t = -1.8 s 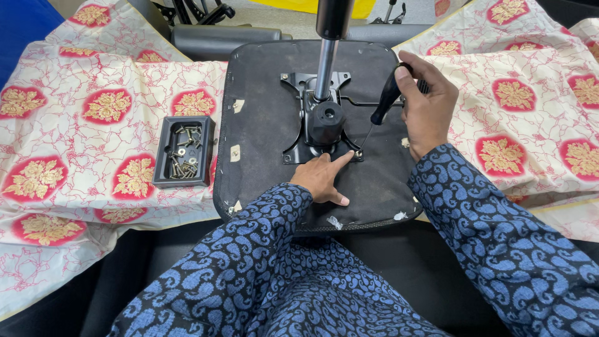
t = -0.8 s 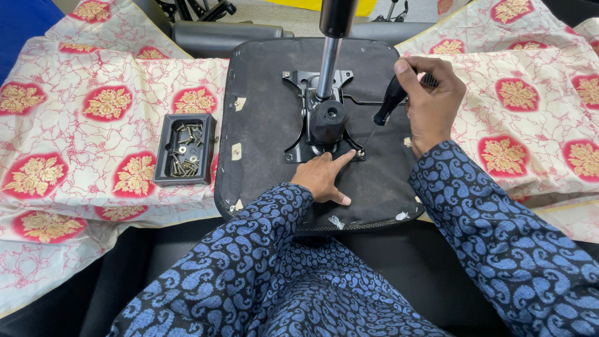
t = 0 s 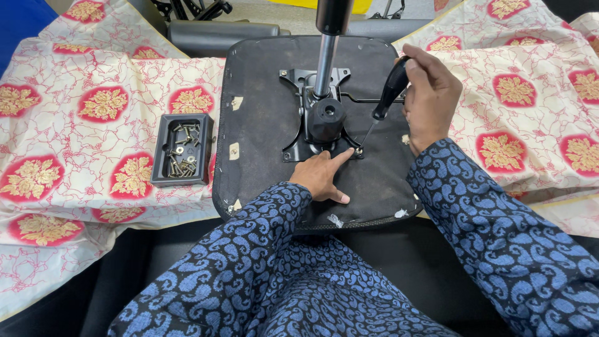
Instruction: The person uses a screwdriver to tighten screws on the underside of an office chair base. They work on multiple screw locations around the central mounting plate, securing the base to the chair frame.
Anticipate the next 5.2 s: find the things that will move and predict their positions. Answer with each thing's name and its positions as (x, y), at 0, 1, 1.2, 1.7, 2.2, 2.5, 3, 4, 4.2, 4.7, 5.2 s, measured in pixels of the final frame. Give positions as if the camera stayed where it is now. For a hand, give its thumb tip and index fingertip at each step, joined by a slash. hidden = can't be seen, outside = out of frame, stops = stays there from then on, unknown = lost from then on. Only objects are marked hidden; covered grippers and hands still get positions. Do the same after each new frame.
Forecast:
right hand: (410, 65)/(404, 52) (401, 65)/(400, 55) (407, 66)/(398, 57) (408, 66)/(398, 55) (398, 66)/(401, 52) (409, 62)/(406, 58) (408, 62)/(406, 61) (408, 67)/(408, 63) (407, 70)/(406, 61) (409, 69)/(406, 61) (414, 68)/(405, 54)

